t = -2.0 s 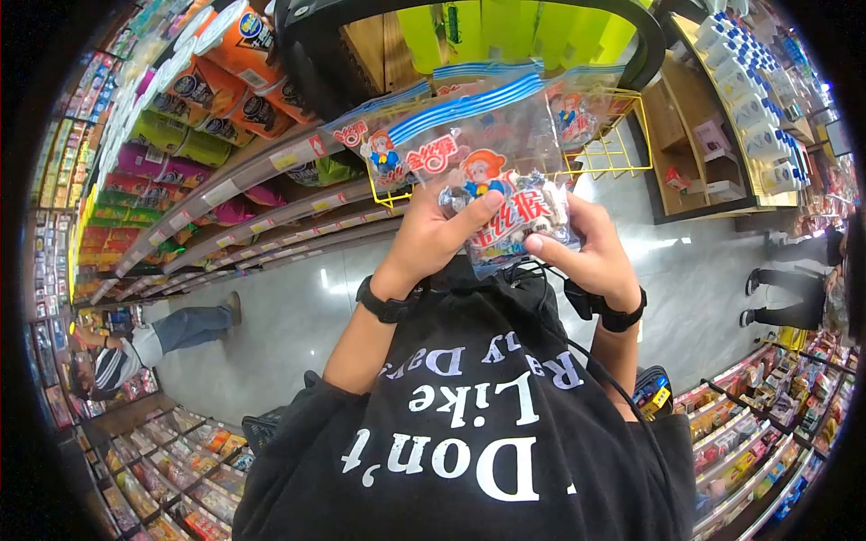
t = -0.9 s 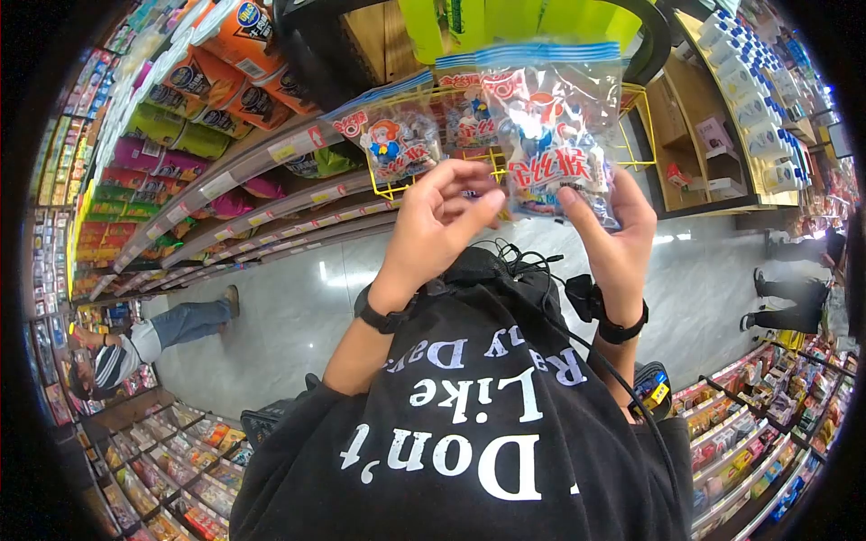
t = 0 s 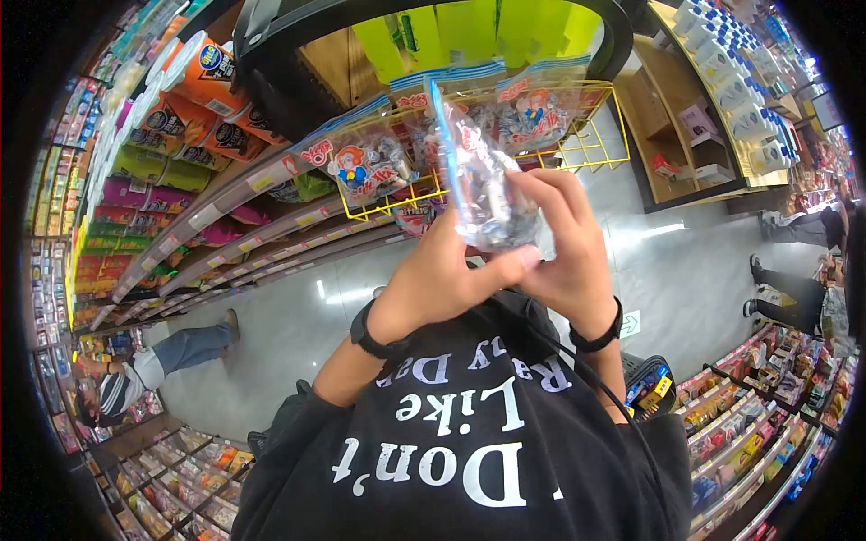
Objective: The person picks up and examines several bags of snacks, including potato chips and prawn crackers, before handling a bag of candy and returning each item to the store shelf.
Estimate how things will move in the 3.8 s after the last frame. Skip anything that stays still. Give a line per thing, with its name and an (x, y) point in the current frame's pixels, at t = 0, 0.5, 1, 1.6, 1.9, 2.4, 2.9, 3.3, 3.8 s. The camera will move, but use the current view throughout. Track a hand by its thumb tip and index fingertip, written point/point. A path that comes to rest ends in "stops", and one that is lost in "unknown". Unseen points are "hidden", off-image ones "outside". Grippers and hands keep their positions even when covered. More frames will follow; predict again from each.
clear candy bag with blue striped top: (480, 176) (572, 101) (591, 123) stops
left hand: (529, 259)/(501, 178) (578, 177)/(548, 113) (589, 180)/(562, 125) (470, 208)/(472, 196) (421, 226)/(413, 211) (417, 227)/(399, 209) (404, 245)/(390, 225) (386, 256)/(377, 240) (391, 247)/(385, 232)
right hand: (506, 245)/(519, 180) (614, 128)/(598, 102) (610, 129)/(630, 98) (593, 185)/(591, 181) (541, 196)/(547, 185) (523, 205)/(530, 191) (490, 210)/(488, 197) (464, 220)/(468, 206) (470, 226)/(466, 218)

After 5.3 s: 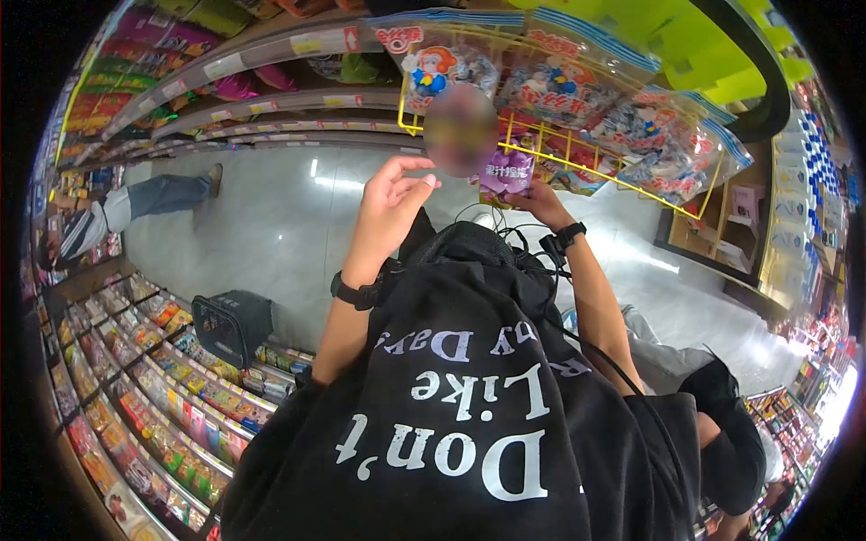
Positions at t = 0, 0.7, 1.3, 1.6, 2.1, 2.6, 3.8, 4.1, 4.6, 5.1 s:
purple fruit candy pouch: (506, 174) (502, 157) hidden hidden hidden hidden hidden hidden hidden hidden
green potato chip bag: (345, 69) (345, 69) (345, 69) (341, 63) (278, 120) (224, 198) (194, 196) (199, 195) (198, 168) (178, 215)
left hand: (433, 179)/(432, 165) (302, 186)/(305, 175) (193, 206)/(201, 198) (184, 215)/(193, 208) (187, 219)/(195, 211) (219, 244)/(219, 195) (189, 232)/(194, 211) (193, 229)/(199, 210) (186, 230)/(191, 200) (161, 250)/(192, 203)
right hand: (509, 196)/(505, 187) (508, 198)/(506, 192) (354, 114)/(374, 90) (325, 77)/(357, 47) (284, 136)/(271, 106) (200, 228)/(208, 180) (193, 237)/(199, 193) (201, 232)/(206, 190) (196, 208)/(206, 166) (188, 248)/(180, 221)

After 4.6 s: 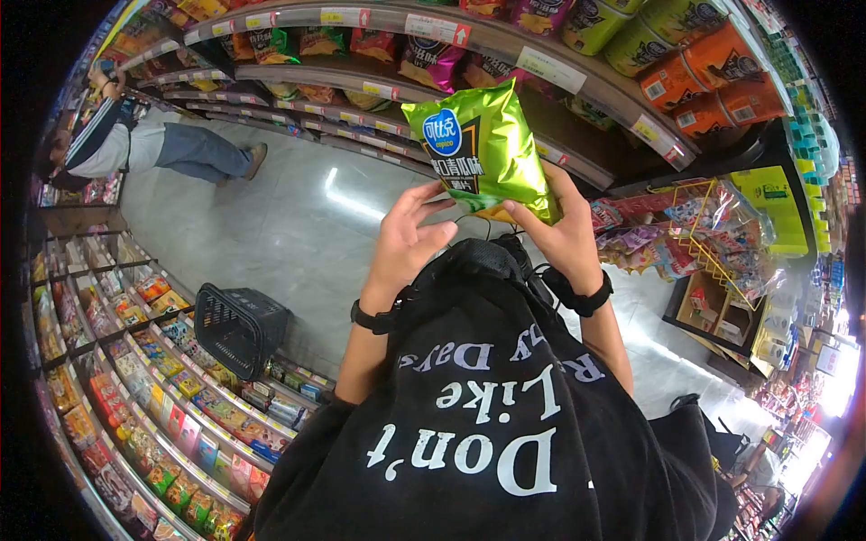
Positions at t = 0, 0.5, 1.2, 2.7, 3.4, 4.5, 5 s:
green potato chip bag: (483, 151) (413, 192) (427, 211) (493, 203) (494, 185) (581, 140) (574, 128)
left hand: (453, 223)/(440, 183) (398, 233)/(422, 185) (387, 252)/(429, 196) (442, 237)/(448, 204) (471, 234)/(462, 209) (466, 163)/(463, 153) (443, 121)/(443, 117)
right hand: (509, 208)/(531, 165) (496, 257)/(490, 213) (493, 244)/(492, 197) (511, 266)/(500, 201) (503, 230)/(511, 186) (590, 149)/(600, 150) (562, 144)/(565, 153)

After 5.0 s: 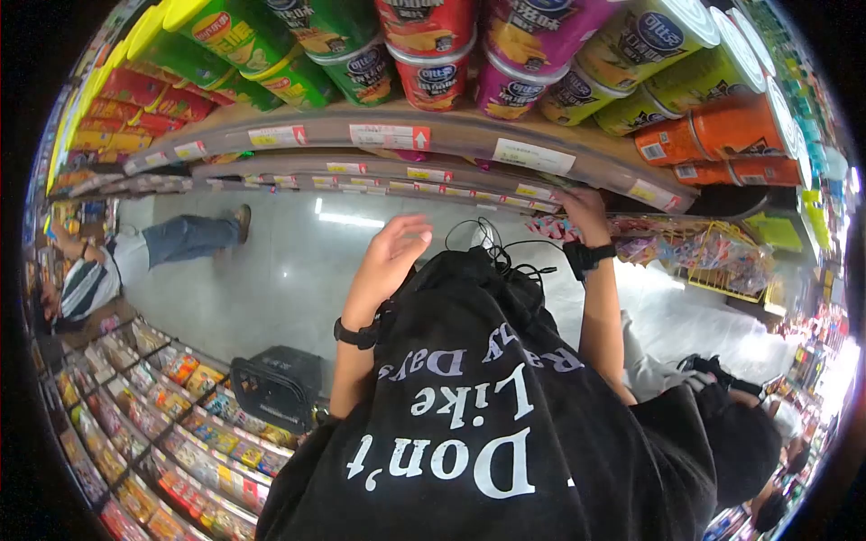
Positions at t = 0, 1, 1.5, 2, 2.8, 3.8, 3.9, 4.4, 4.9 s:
pink potato chip bag: (479, 162) (476, 195) (468, 236) (470, 242) (451, 231) (423, 226) (401, 241) (340, 238) (337, 229)
left hand: (427, 236)/(424, 219) (319, 227)/(333, 212) (414, 260)/(415, 193) (421, 296)/(437, 245) (405, 287)/(421, 249) (414, 306)/(421, 233) (414, 316)/(423, 228) (307, 279)/(368, 191) (268, 240)/(364, 177)
right hand: (550, 195)/(555, 196) (475, 201)/(500, 186) (481, 282)/(512, 238) (475, 301)/(502, 234) (469, 300)/(486, 228) (449, 296)/(501, 222) (434, 316)/(465, 232) (427, 360)/(415, 292) (437, 355)/(420, 311)

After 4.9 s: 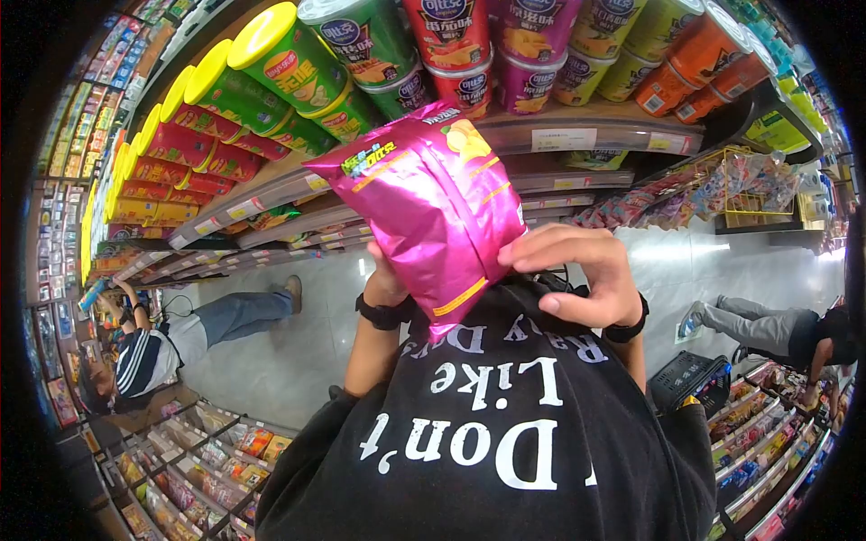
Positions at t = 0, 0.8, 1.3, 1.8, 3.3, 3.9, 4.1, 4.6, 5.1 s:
pink potato chip bag: (430, 216) (515, 210) (518, 243) (507, 200) (510, 164) stops
pink potato chip bag: (428, 174) (428, 174) (428, 174) (428, 174) (439, 175) (453, 188) (467, 208) (489, 223) (496, 240)
left hand: (361, 247)/(428, 189) (505, 281)/(484, 208) (494, 284)/(479, 220) (500, 214)/(492, 188) (425, 187)/(418, 176) (438, 195)/(427, 181) (441, 208)/(440, 204) (455, 216)/(456, 220) (462, 219)/(460, 235)
right hand: (544, 306)/(521, 266) (515, 273)/(527, 201) (539, 278)/(531, 217) (529, 219)/(529, 194) (454, 186)/(453, 158) (481, 204)/(484, 172) (499, 220)/(499, 195) (521, 230)/(521, 217) (534, 226)/(534, 227)

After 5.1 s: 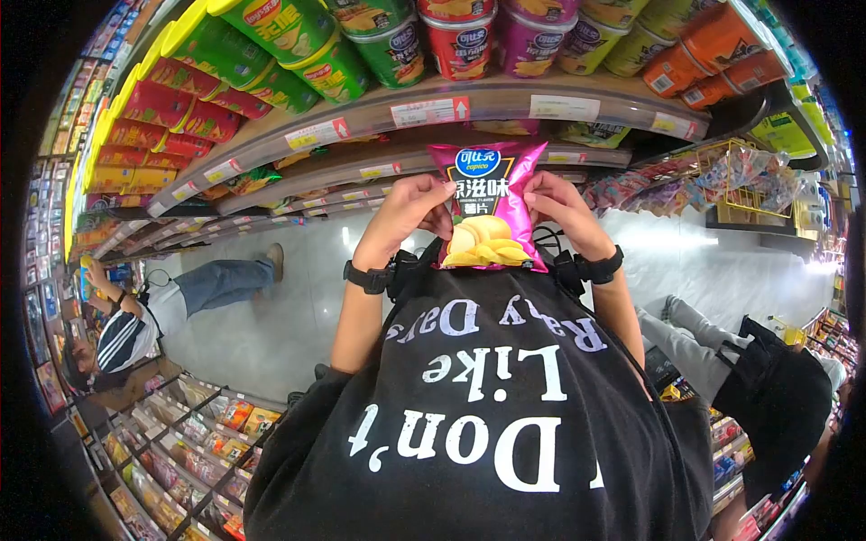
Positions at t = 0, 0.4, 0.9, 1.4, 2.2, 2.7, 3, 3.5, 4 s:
pink potato chip bag: (487, 207) (480, 209) (479, 209) (480, 208) (483, 205) (483, 204) (484, 200) (491, 184) (449, 179)
left hand: (450, 184)/(447, 201) (447, 187)/(446, 203) (452, 195)/(447, 204) (453, 197)/(450, 202) (453, 197)/(449, 201) (449, 195)/(448, 199) (449, 190)/(451, 194) (462, 204)/(459, 179) (460, 236)/(444, 164)
right hand: (528, 196)/(527, 197) (525, 198)/(525, 199) (512, 203)/(513, 193) (509, 208)/(510, 174) (513, 203)/(513, 179) (521, 201)/(526, 168) (519, 198)/(527, 162) (519, 194)/(533, 156) (503, 235)/(496, 176)

